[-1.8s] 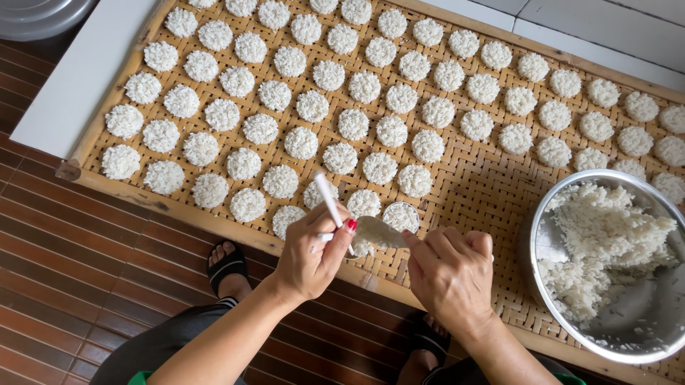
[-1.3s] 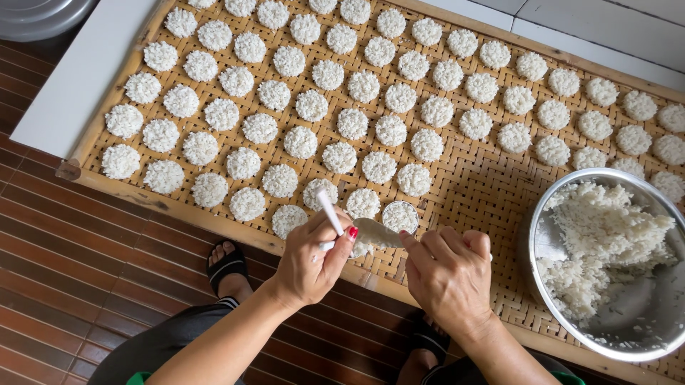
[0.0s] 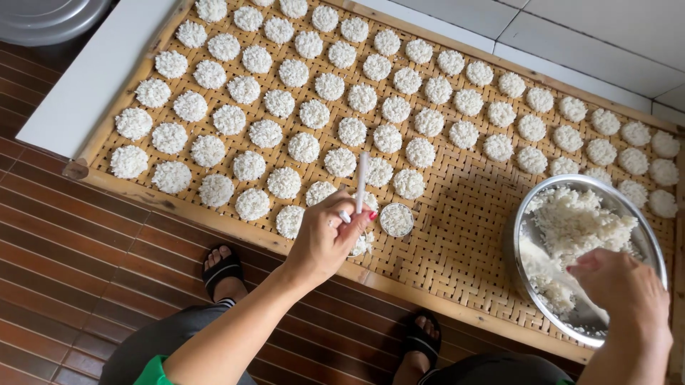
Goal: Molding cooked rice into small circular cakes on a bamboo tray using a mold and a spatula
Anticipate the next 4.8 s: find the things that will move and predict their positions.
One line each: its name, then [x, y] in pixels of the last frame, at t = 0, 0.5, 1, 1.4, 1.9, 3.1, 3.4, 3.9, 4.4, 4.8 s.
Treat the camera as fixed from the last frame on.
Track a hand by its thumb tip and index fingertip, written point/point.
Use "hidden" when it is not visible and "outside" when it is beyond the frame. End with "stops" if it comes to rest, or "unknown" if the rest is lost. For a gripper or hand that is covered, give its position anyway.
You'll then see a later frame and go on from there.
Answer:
white-handled metal utensil: [361, 190] [414, 219] [408, 215] [398, 211] [397, 215] [388, 207] [400, 216] [398, 212] [402, 212] [390, 213]
white-handled metal utensil: [345, 217] [363, 240] [317, 219] [315, 216] [311, 222] [312, 221] [318, 230] [315, 222] stops
left hand: [372, 215]/[365, 224] [384, 234]/[382, 233] [340, 203]/[338, 217] [338, 201]/[339, 215] [335, 201]/[339, 217] [330, 202]/[334, 215] [340, 212]/[344, 227] [333, 203]/[338, 216] stops
right hand: [573, 262]/[584, 274] [416, 218]/[407, 210] [435, 202]/[420, 207] [419, 200]/[404, 205] [423, 204]/[406, 210] [412, 201]/[396, 204] [422, 202]/[404, 209] [425, 200]/[407, 208] [431, 200]/[412, 207] [414, 204]/[398, 209]

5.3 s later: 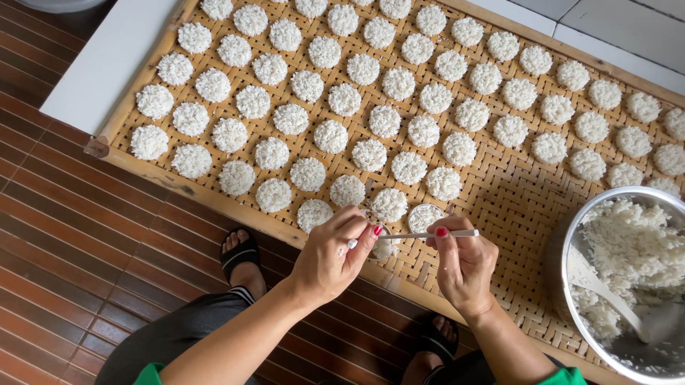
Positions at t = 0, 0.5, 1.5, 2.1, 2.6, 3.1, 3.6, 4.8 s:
white-handled metal utensil: [421, 235] [457, 222] [452, 220] [382, 173] [387, 170] [382, 166] [374, 159] [367, 151]
white-handled metal utensil: [352, 244] [365, 251] [362, 252] [348, 216] [348, 208] [344, 205] [334, 194] [329, 186]
left hand: [374, 228]/[371, 242] [393, 237]/[389, 253] [390, 235]/[392, 250] [365, 189]/[374, 187] [367, 183]/[376, 181] [363, 181]/[370, 176] [353, 174]/[361, 169] [346, 168]/[354, 163]
right hand: [442, 224]/[425, 232] [486, 208]/[461, 218] [486, 201]/[464, 209] [397, 253]/[403, 235] [398, 248]/[399, 244] [397, 234]/[390, 225] [386, 215]/[378, 213] [376, 217]/[375, 212]

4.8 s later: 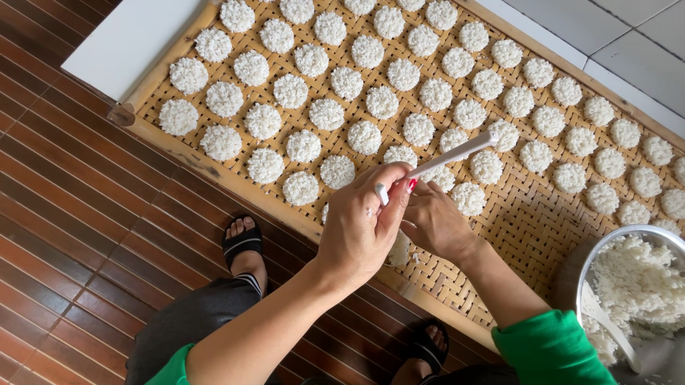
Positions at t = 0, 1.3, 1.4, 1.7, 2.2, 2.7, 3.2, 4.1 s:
white-handled metal utensil: [430, 166] [433, 156] [433, 157] [434, 155] [435, 152] [444, 158] [443, 165] [463, 211]
white-handled metal utensil: [383, 196] [378, 189] [380, 189] [378, 188] [377, 187] [387, 190] [389, 195] [418, 219]
left hand: [407, 180]/[413, 175] [398, 174]/[406, 167] [398, 177]/[406, 169] [395, 176]/[403, 168] [397, 174]/[403, 166] [400, 179]/[410, 172] [415, 183]/[421, 176] [420, 216]/[428, 210]
right hand: [398, 226]/[398, 221] [380, 247]/[383, 245] [386, 251]/[387, 255] [374, 241]/[387, 236] [371, 239]/[378, 233] [397, 245]/[397, 247] [418, 264]/[415, 257] [429, 249]/[420, 232]

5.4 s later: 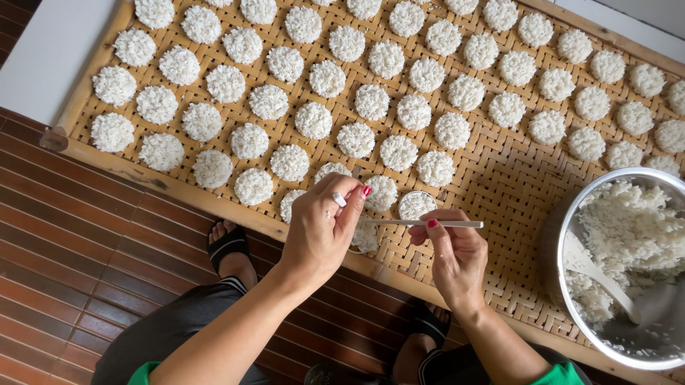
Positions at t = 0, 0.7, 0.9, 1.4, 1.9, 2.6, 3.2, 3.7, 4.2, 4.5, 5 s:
white-handled metal utensil: [340, 201] [350, 199] [345, 197] [347, 197] [348, 197] [348, 196] [352, 195] [354, 196] stops
right hand: [435, 218]/[422, 219] [454, 207]/[436, 212] [438, 207]/[422, 213] [455, 201]/[442, 205] [443, 201]/[429, 204] [440, 202]/[424, 206] [428, 203]/[414, 210] [434, 206]/[418, 214] [423, 209]/[408, 216] [423, 206]/[405, 212] [424, 211]/[407, 218]

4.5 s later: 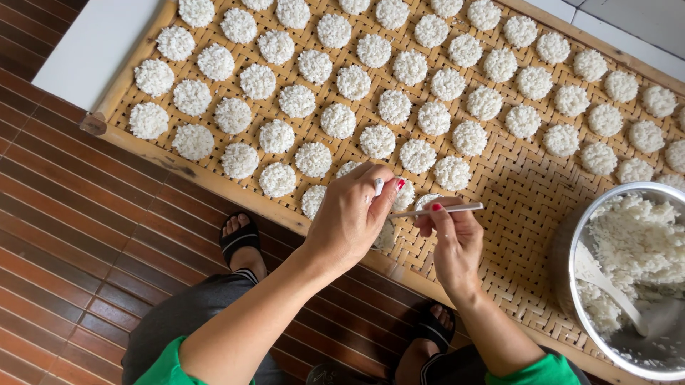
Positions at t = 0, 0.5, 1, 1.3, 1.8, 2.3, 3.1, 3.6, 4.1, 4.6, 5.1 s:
white-handled metal utensil: [430, 212] [425, 219] [426, 219] [421, 226] [399, 265] [428, 224] [403, 271] [448, 212] [445, 212] [451, 210] [454, 211]
white-handled metal utensil: [379, 187] [378, 193] [380, 196] [379, 194] [379, 195] [378, 194] [380, 193] [384, 195] [391, 202] [388, 200] [394, 204]
left hand: [396, 180]/[393, 192] [386, 187]/[384, 200] [389, 194]/[385, 203] [384, 191]/[384, 203] [388, 196]/[383, 199] [390, 193]/[385, 201] [393, 194]/[389, 197] [398, 192]/[397, 203] [403, 202]/[404, 211] [403, 197]/[404, 206] [409, 198]/[413, 205]
right hand: [440, 204]/[422, 209] [441, 208]/[423, 215] [437, 208]/[421, 217] [430, 217]/[415, 223] [384, 257]/[382, 255] [438, 221]/[428, 219] [389, 262]/[383, 259] [469, 200]/[452, 206] [465, 199]/[450, 204] [475, 196]/[458, 204] [468, 199]/[450, 206]

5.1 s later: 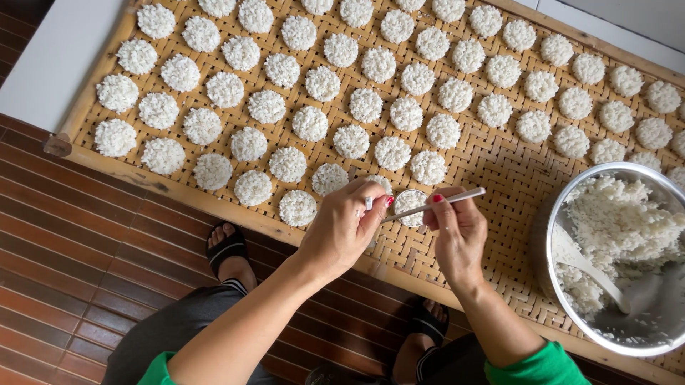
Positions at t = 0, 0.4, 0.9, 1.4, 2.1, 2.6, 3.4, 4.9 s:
white-handled metal utensil: [430, 206] [429, 204] [425, 207] [428, 208] [412, 214] [414, 216] [412, 216] [424, 208]
white-handled metal utensil: [368, 203] [363, 199] [360, 194] [363, 197] [364, 195] [363, 196] [363, 193] [360, 191]
left hand: [382, 197]/[387, 204] [380, 194]/[380, 203] [377, 189]/[373, 202] stops
right hand: [442, 194]/[426, 202] [450, 189]/[433, 196] [444, 192]/[429, 199] [447, 191]/[432, 199] [432, 196]/[418, 205] [435, 199]/[421, 208] [427, 202]/[413, 213] [447, 193]/[432, 200]

